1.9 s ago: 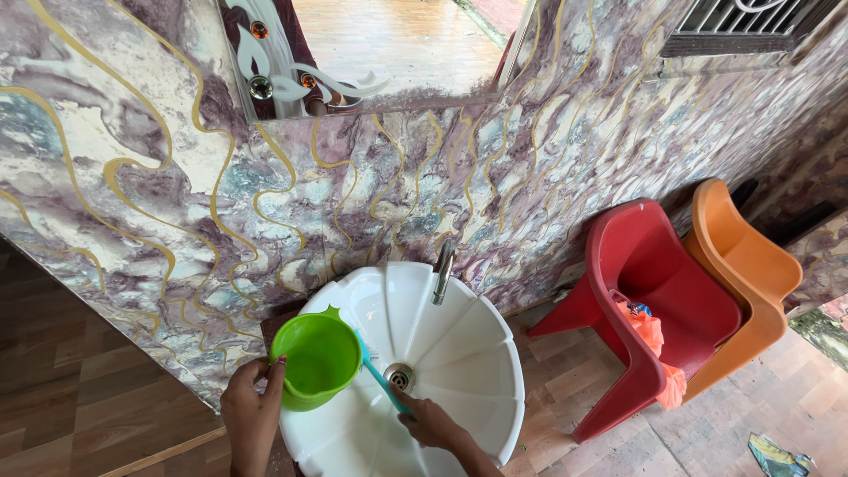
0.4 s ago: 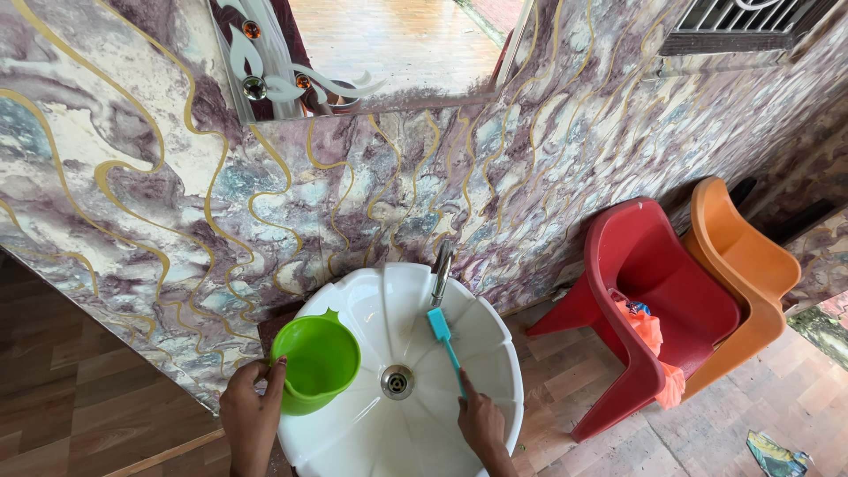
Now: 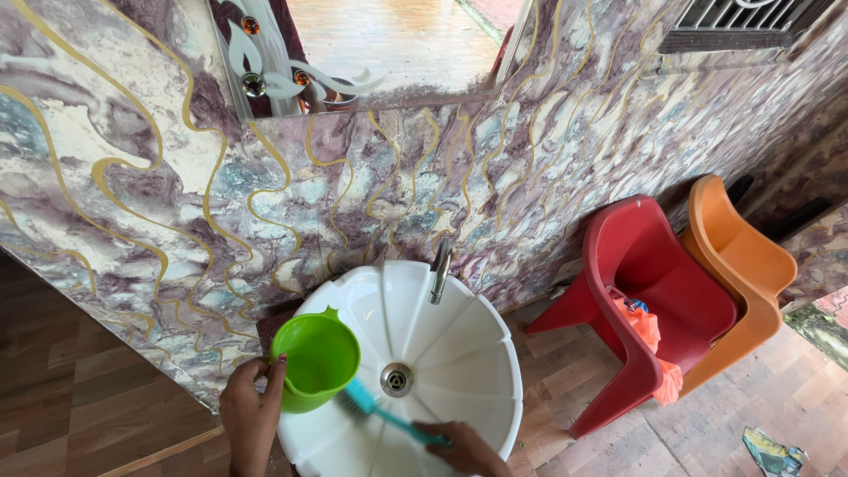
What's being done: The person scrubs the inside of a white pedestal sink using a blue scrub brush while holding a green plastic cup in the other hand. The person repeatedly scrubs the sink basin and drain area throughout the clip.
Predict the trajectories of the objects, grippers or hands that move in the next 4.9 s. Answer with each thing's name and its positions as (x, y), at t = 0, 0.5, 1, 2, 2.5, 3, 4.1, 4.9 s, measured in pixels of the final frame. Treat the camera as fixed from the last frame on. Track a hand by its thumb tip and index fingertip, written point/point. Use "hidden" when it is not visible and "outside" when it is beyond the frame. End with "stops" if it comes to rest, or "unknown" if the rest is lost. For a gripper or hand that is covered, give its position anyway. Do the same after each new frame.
blue scrub brush: (386, 415) (377, 438) (416, 412) (456, 364) (425, 371) (386, 402) (377, 359) (413, 336)
right hand: (423, 447)/(409, 418) (430, 469)/(414, 446) (452, 449)/(442, 422) (477, 416)/(479, 386) (450, 421)/(447, 387) (419, 434)/(404, 406) (408, 405)/(402, 371) (418, 387)/(426, 354)

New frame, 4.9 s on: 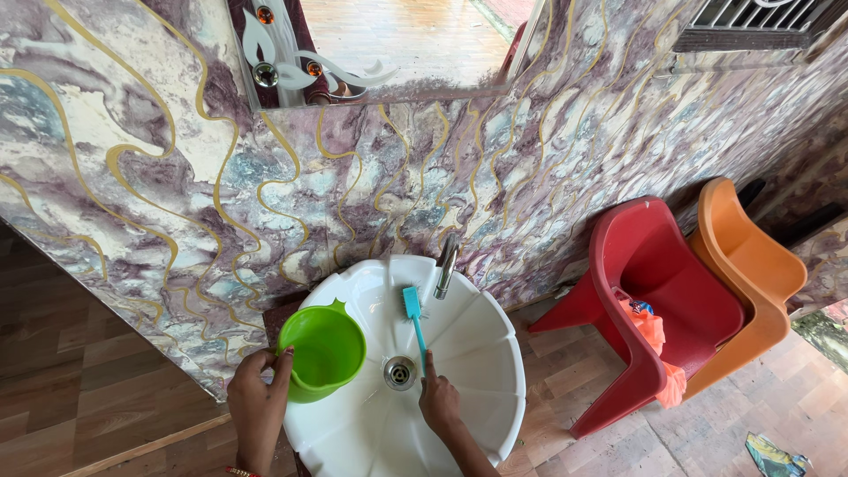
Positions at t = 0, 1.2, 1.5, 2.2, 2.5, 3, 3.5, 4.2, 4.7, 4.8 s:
blue scrub brush: (419, 331) (428, 335) (398, 367) (384, 396) (459, 339) (441, 363) (392, 421) (411, 368) (387, 393) (401, 359)
right hand: (423, 382)/(431, 349) (445, 384)/(447, 351) (424, 413)/(416, 377) (417, 431)/(406, 400) (475, 393)/(477, 361) (468, 408)/(464, 375) (445, 453)/(424, 427) (444, 409)/(433, 378) (418, 419)/(404, 388) (428, 396)/(421, 367)

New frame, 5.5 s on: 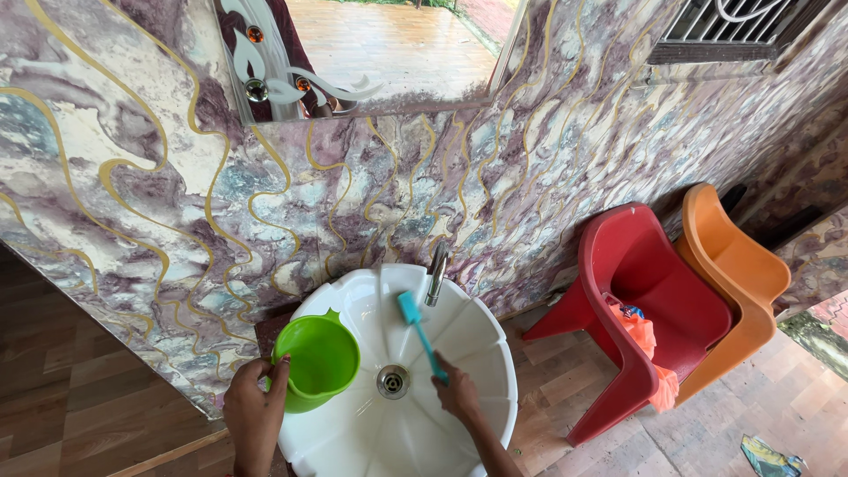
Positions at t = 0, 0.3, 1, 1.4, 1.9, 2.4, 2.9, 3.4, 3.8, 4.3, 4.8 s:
blue scrub brush: (421, 334) (377, 407) (384, 409) (405, 382) (438, 355) (453, 355) (442, 396) (433, 425) (404, 437) (415, 373) (439, 336)
right hand: (430, 377)/(433, 347) (407, 434)/(390, 406) (428, 429)/(415, 406) (433, 414)/(429, 391) (459, 400)/(461, 374) (475, 400)/(478, 373) (483, 425)/(473, 405) (479, 445)/(466, 428) (457, 463)/(442, 439) (441, 416)/(442, 387) (450, 386)/(456, 358)

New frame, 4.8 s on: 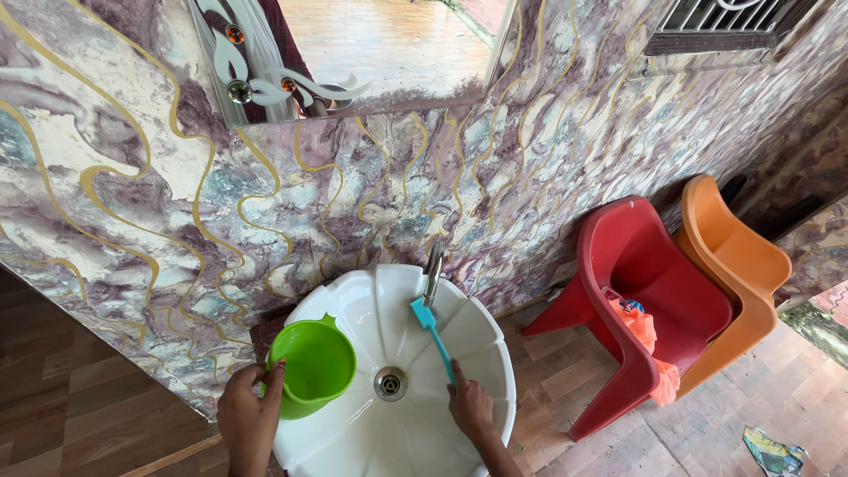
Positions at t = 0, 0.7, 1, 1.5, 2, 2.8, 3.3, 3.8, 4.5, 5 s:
blue scrub brush: (436, 338) (391, 358) (398, 353) (385, 384) (376, 417) (427, 360) (409, 389) (387, 412) (439, 376) (431, 418)
right hand: (447, 389)/(453, 360) (414, 403)/(411, 369) (420, 391)/(417, 360) (412, 416)/(402, 387) (413, 442)/(398, 414) (448, 404)/(445, 374) (439, 425)/(431, 395) (432, 438)/(417, 410) (464, 423)/(459, 391) (472, 451)/(457, 423)

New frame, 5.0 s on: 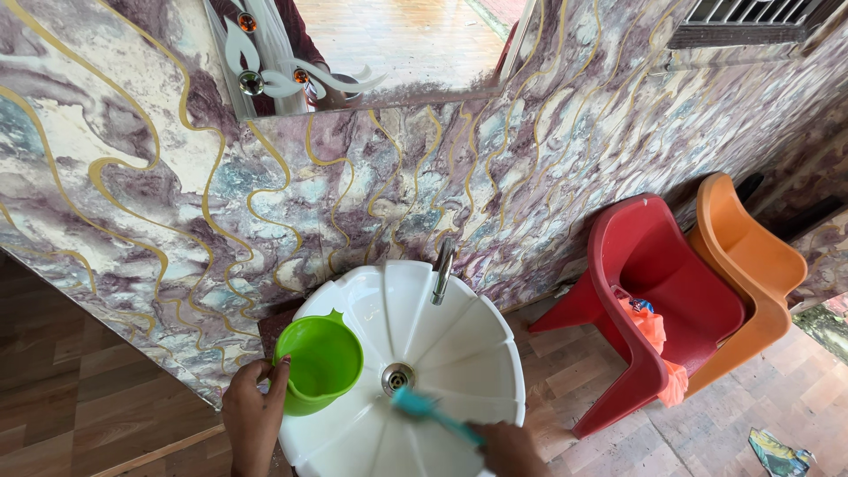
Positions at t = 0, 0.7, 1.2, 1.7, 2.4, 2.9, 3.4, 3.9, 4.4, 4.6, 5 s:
blue scrub brush: (437, 416) (468, 376) (443, 373) (406, 382) (436, 337) (417, 345) (396, 374) (380, 415) (386, 405) (399, 390) (391, 418)
right hand: (478, 451)/(463, 422) (495, 426)/(491, 396) (472, 417)/(468, 387) (442, 420)/(434, 391) (450, 385)/(455, 355) (437, 390)/(438, 357) (425, 413)/(418, 380) (411, 445)/(399, 414) (413, 438)/(405, 402) (429, 423)/(419, 391) (431, 453)/(419, 420)

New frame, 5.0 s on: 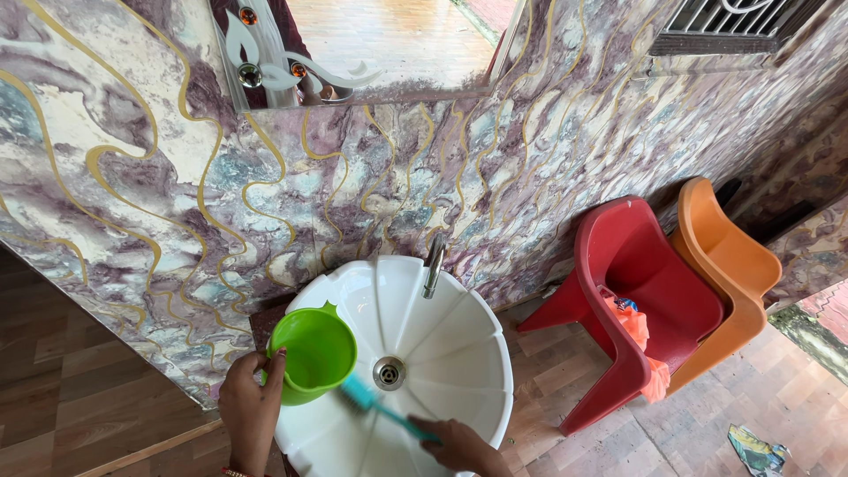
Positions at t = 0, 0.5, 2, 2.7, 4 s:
green plastic cup: (311, 354) (314, 352) (352, 376) (368, 381) (372, 387)
blue scrub brush: (386, 412) (416, 389) (437, 390) (437, 390) (423, 404)
left hand: (282, 353)/(273, 368) (284, 355)/(275, 368) (334, 370)/(323, 381) (364, 373)/(351, 382) (354, 379)/(342, 378)
right hand: (425, 446)/(413, 414) (445, 431)/(443, 404) (474, 416)/(463, 398) (477, 412)/(466, 394) (456, 419)/(445, 405)

